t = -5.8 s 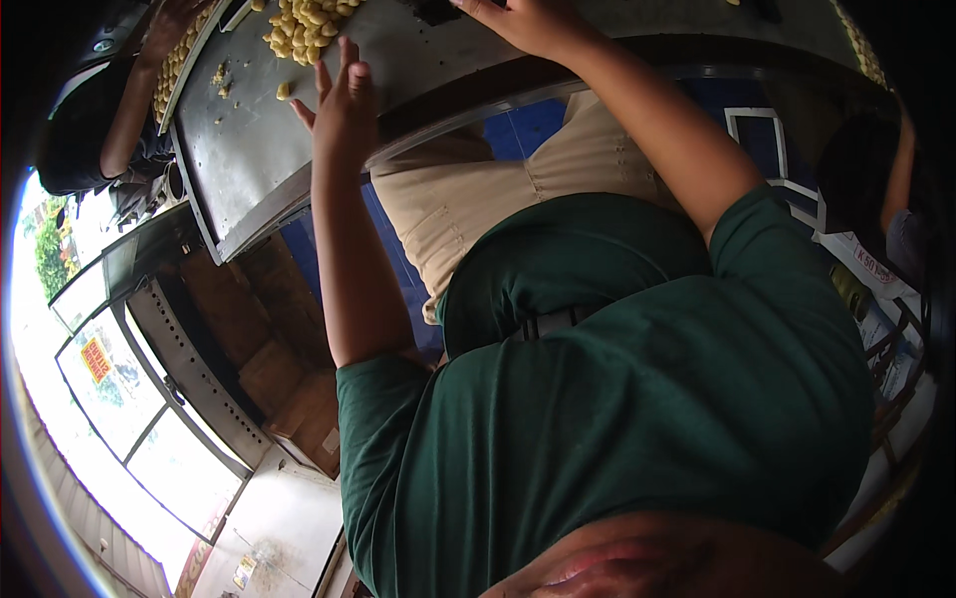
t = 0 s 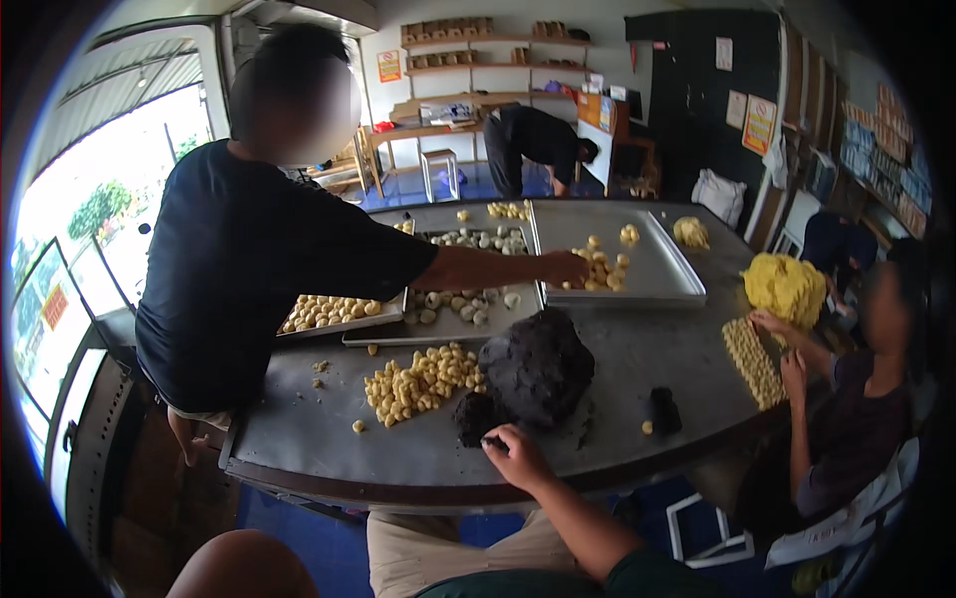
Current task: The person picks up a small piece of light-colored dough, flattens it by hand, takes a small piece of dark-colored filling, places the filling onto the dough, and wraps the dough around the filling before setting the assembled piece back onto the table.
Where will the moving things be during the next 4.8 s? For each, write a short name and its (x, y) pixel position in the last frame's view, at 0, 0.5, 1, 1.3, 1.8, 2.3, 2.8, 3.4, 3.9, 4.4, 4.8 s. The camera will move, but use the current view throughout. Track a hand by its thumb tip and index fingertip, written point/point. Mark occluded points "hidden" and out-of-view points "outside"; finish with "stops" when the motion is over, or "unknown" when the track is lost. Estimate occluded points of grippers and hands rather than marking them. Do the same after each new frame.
right hand: (487, 445)/(490, 439) (496, 442)/(499, 436) (492, 443)/(495, 438) (493, 441)/(496, 435) (493, 440)/(495, 432) (490, 441)/(492, 428) (473, 415)/(469, 402) (495, 437)/(492, 426) (480, 452)/(477, 437) (495, 434)/(485, 414) (518, 453)/(515, 437)

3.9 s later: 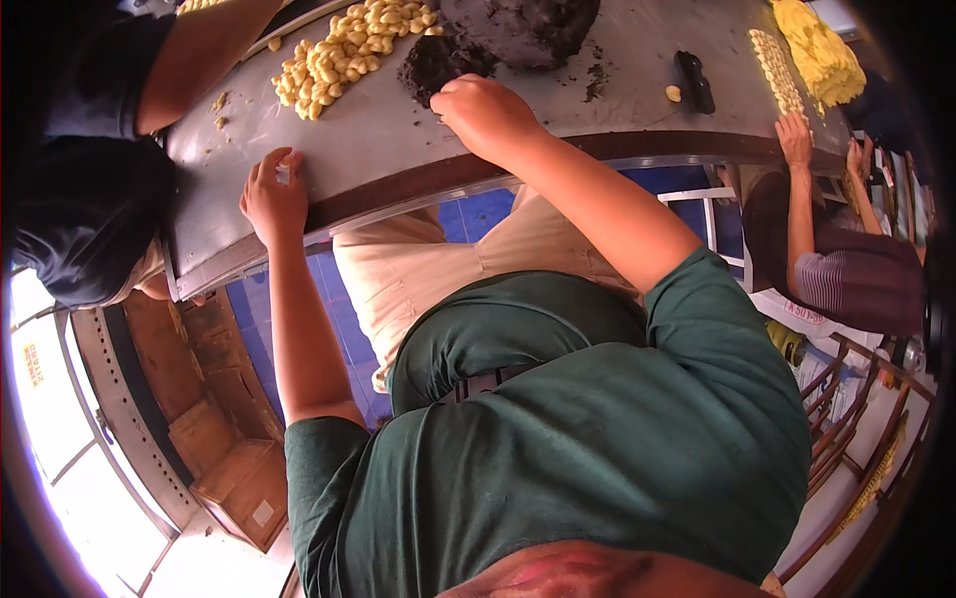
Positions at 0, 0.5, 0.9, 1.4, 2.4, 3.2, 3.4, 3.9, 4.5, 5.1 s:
small pale dough piece: (284, 161) (282, 160) (286, 159) (286, 157) (295, 156) (301, 162) (303, 163) (307, 167) stops
left hand: (296, 154)/(283, 151) (293, 154)/(281, 147) (296, 153)/(282, 144) (298, 152)/(283, 148) (309, 146)/(297, 141) (316, 83)/(306, 85) (307, 91)/(302, 102) (292, 158)/(277, 151) (298, 158)/(290, 155) (300, 156)/(292, 155)
right hand: (443, 117)/(434, 99) (461, 88)/(441, 65) (497, 110)/(489, 89) (482, 96)/(470, 78) (490, 108)/(481, 90) (484, 104)/(479, 69) (491, 99)/(487, 64) (437, 130)/(414, 113) (472, 106)/(458, 90) (508, 123)/(496, 99)

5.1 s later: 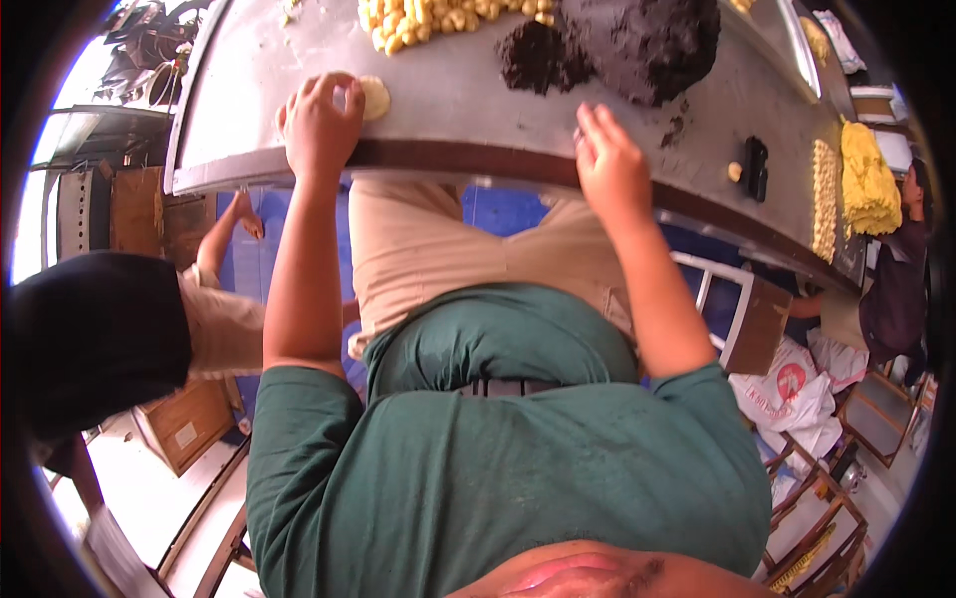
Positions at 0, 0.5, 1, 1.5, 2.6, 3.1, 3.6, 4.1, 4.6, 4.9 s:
small pale dough piece: (372, 97) (377, 103) (372, 102) (362, 100) (458, 163) (410, 120) (464, 115) (444, 142) (453, 157) (441, 120)
small dark filling piece: hidden hidden hidden hidden (484, 164) (438, 119) (515, 119) (465, 155) (492, 101) (476, 157)
left hand: (358, 85)/(349, 81) (360, 90)/(351, 86) (359, 91)/(350, 88) (349, 89)/(343, 85) (473, 168)/(480, 138) (440, 164)/(441, 117) (496, 154)/(487, 109) (482, 174)/(468, 135) (490, 168)/(483, 149) (481, 103)/(442, 46)
right hand: (579, 135)/(576, 109) (555, 131)/(555, 96) (543, 115)/(532, 90) (535, 97)/(541, 61) (498, 178)/(481, 163) (451, 154)/(434, 132) (488, 151)/(482, 125) (482, 168)/(469, 153) (486, 129)/(477, 103) (482, 116)/(453, 128)

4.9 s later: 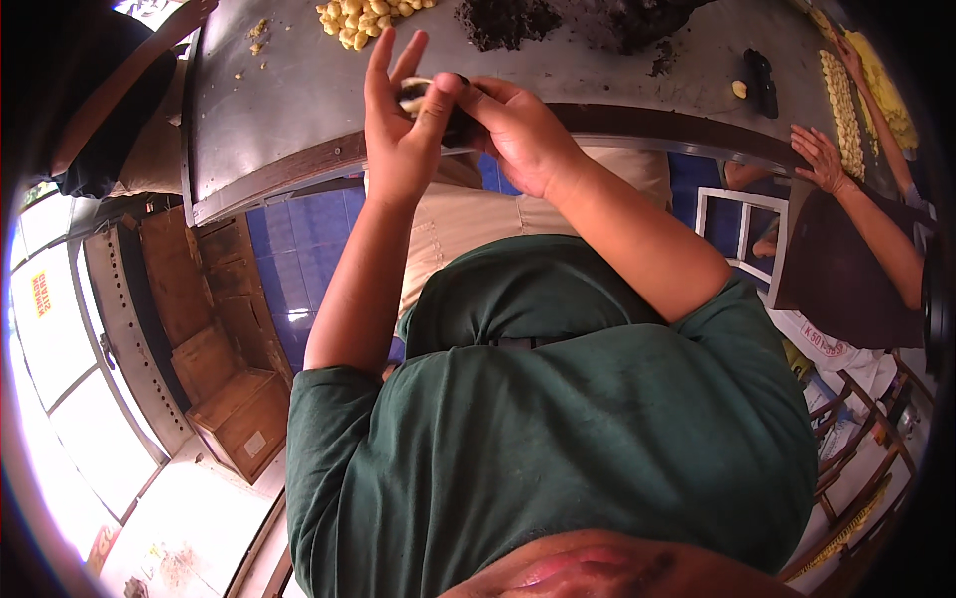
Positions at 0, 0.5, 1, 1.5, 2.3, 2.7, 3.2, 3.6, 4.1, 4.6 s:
small pale dough piece: (415, 97) (446, 86) (417, 105) (395, 121) hidden hidden hidden hidden hidden hidden
small dark filling piece: (460, 124) (475, 96) (517, 28) (513, 41) hidden hidden hidden hidden hidden hidden
left hand: (446, 72)/(397, 30) (416, 56)/(397, 25) (417, 86)/(405, 46) (411, 123)/(392, 103) (396, 79)/(381, 69) (394, 75)/(382, 64) stops
right hand: (454, 84)/(432, 102) (459, 90)/(452, 78) (510, 43)/(507, 19) (510, 46)/(507, 24) (508, 31)/(501, 11) (530, 50)/(529, 39) (523, 54)/(512, 39) (534, 52)/(532, 37) (508, 45)/(498, 24) (547, 76)/(539, 57)

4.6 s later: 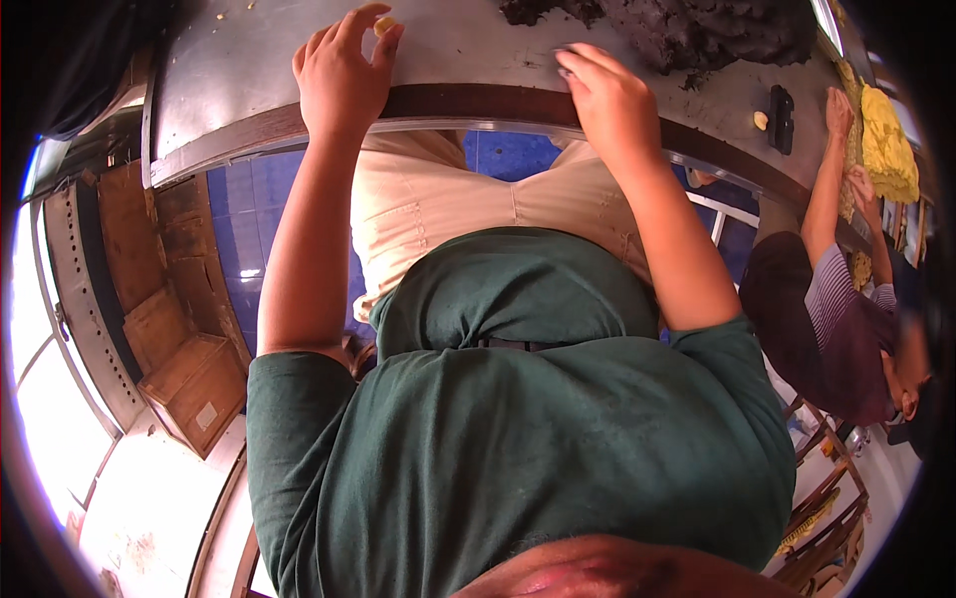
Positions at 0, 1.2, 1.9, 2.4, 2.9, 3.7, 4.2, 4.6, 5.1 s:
small pale dough piece: (384, 25) (383, 32) (387, 27) (386, 43) hidden hidden (367, 60) (377, 51) (407, 30)
left hand: (402, 29)/(384, 14) (400, 33)/(383, 16) (408, 32)/(384, 16) (403, 40)/(388, 29) (397, 38)/(388, 25) outside (353, 9)/(343, 16) (362, 41)/(351, 33) (366, 26)/(380, 24)
right hand: (573, 65)/(569, 43) (558, 59)/(556, 35) (552, 78)/(535, 60) (577, 66)/(564, 33) (554, 49)/(553, 12) (573, 46)/(584, 15) (547, 52)/(550, 11) (539, 43)/outside (543, 44)/(540, 13)

